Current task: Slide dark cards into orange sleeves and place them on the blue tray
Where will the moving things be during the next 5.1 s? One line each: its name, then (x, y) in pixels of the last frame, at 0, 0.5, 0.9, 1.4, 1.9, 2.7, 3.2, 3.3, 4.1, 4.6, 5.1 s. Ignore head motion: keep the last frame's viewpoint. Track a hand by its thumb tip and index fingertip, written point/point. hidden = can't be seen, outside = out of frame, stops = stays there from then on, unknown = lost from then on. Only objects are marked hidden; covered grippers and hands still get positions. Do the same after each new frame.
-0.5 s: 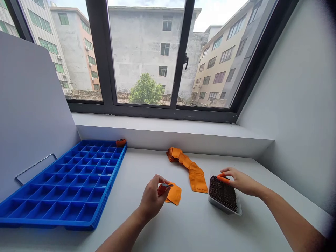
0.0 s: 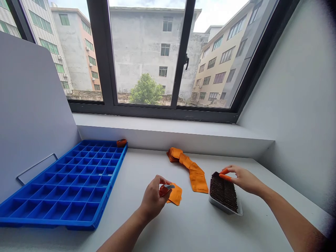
orange sleeve: (166, 189) (167, 190) (169, 191) (170, 191) (170, 190) (166, 191) (164, 186) (164, 187) (163, 187) (161, 184) (160, 183)
dark card: (216, 175) (218, 175) (202, 169) (170, 183) (174, 183) (168, 185) (168, 182) (168, 181) (167, 182) (165, 179) (165, 178)
left hand: (169, 190)/(167, 186) (169, 192)/(166, 186) (174, 197)/(168, 187) (181, 201)/(170, 189) (180, 198)/(170, 187) (176, 189)/(172, 188) (173, 186)/(168, 191) (173, 186)/(168, 191) (170, 186)/(166, 192) (171, 183)/(167, 186) (170, 182)/(166, 183)
right hand: (219, 175)/(220, 177) (220, 173)/(226, 175) (209, 168)/(209, 168) (174, 180)/(175, 179) (179, 180)/(179, 178) (173, 182)/(175, 182) (172, 180)/(174, 181) (172, 179)/(174, 180) (171, 178)/(172, 180) (170, 179)/(170, 179) (173, 176)/(168, 178)

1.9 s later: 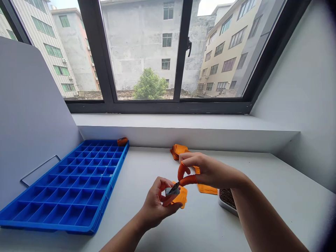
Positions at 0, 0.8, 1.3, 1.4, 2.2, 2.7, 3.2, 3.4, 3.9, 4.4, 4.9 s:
orange sleeve: (172, 194) (167, 195) (164, 189) (164, 190) (164, 190) (162, 186) stops
dark card: (175, 188) (169, 189) (169, 185) (169, 184) (168, 185) (165, 181) stops
left hand: (183, 204)/(171, 190) (177, 193)/(174, 192) (174, 189)/(170, 195) (174, 189)/(170, 195) (172, 189)/(168, 195) (172, 185)/(168, 189) (172, 185)/(167, 185) (171, 185)/(167, 185) (172, 184)/(167, 185) (173, 185)/(165, 186) (174, 186)/(166, 187)
right hand: (180, 185)/(181, 181) (173, 188)/(176, 185) (172, 184)/(176, 184) (173, 183)/(175, 183) (172, 181)/(174, 183) (171, 181)/(171, 181) (174, 179)/(169, 181) (173, 179)/(169, 182) (174, 180)/(168, 182) (174, 182)/(170, 184) (175, 182)/(172, 185)

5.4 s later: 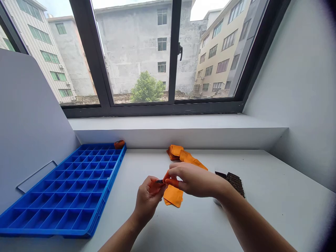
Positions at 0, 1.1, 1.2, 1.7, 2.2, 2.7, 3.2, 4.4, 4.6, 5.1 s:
orange sleeve: (156, 185) (157, 186) (157, 186) (156, 187) (156, 189) (156, 188) (158, 191) (167, 198) (167, 198) (165, 196)
left hand: (167, 185)/(161, 188) (166, 187)/(160, 187) (166, 187)/(160, 187) (164, 186)/(160, 188) (163, 187)/(161, 190) (163, 185)/(161, 187) (166, 188)/(163, 191) (163, 186)/(168, 192) (163, 186)/(166, 193) (160, 184)/(161, 194)
right hand: (166, 181)/(166, 185) (166, 183)/(173, 192) (165, 184)/(173, 192) (168, 188)/(165, 189) (165, 192)/(165, 195) (170, 196)/(167, 197) (163, 194)/(165, 190) (162, 181)/(175, 186) (164, 182)/(175, 185) (161, 184)/(170, 180)

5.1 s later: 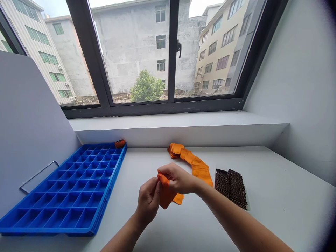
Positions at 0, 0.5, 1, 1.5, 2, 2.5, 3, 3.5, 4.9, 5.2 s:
orange sleeve: (166, 194) (164, 189) (159, 185) (160, 185) (159, 185) (150, 179) (149, 176) (147, 175) stops
orange sleeve: (178, 198) (178, 198) (178, 198) (174, 192) (172, 187) (163, 174) (162, 168) (159, 166) (160, 171) (161, 170)
orange sleeve: (170, 200) (170, 200) (170, 200) (170, 199) (167, 191) (165, 183) (162, 175) (159, 176) stops
left hand: (161, 182)/(162, 192) (159, 180)/(160, 189) (155, 177)/(157, 183) (155, 177)/(158, 184) (154, 177)/(157, 184) (146, 173)/(149, 180) (147, 171)/(150, 173) (144, 169)/(145, 171) stops
right hand: (162, 182)/(171, 178) (156, 169)/(167, 176) (182, 205)/(173, 178) (179, 195)/(173, 185) (173, 186)/(174, 187) (161, 179)/(158, 172) (161, 174)/(163, 163) (161, 172)/(163, 163) (155, 177)/(160, 180) (158, 174)/(164, 179)

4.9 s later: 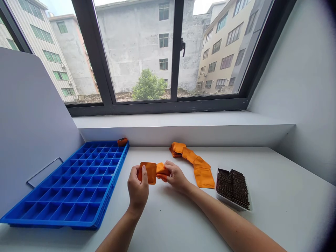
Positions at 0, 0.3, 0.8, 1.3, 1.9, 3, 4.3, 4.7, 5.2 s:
orange sleeve: (147, 173) (147, 173) (149, 173) (152, 173) (161, 175) (161, 175) (158, 173) (159, 174) (157, 175)
orange sleeve: (162, 169) (163, 168) (164, 169) (169, 163) (169, 156) (169, 157) (162, 159) (163, 161) (162, 161)
left hand: (144, 166)/(145, 169) (145, 166)/(145, 169) (147, 167)/(147, 168) (151, 168)/(151, 168) (155, 170)/(157, 168) (155, 170)/(157, 168) (151, 170)/(155, 168) (153, 171)/(156, 169) (158, 173)/(157, 169)
right hand: (157, 175)/(162, 178) (160, 172)/(166, 178) (159, 175)/(166, 177) (167, 160)/(170, 165) (168, 152)/(173, 154) (168, 153)/(172, 155) (165, 159)/(169, 166) (165, 162)/(167, 165) (163, 163)/(165, 164)

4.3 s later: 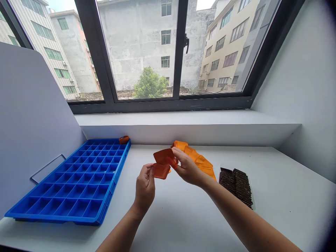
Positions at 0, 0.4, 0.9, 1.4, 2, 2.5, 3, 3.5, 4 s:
orange sleeve: (160, 171) (162, 172) (160, 173) (157, 172) (153, 163) (120, 139) (124, 139) stops
orange sleeve: (164, 157) (166, 159) (164, 159) (172, 151) (171, 161) (170, 161) stops
left hand: (154, 167)/(157, 166) (156, 169)/(159, 167) (161, 171)/(159, 167) (161, 170)/(159, 171) (149, 163)/(152, 163) (119, 139)/(120, 139) (124, 137)/(125, 138) stops
right hand: (168, 158)/(172, 164) (168, 161)/(170, 163) (166, 161)/(168, 162) (171, 155)/(174, 154) (172, 163)/(173, 155) (171, 162)/(172, 156) stops

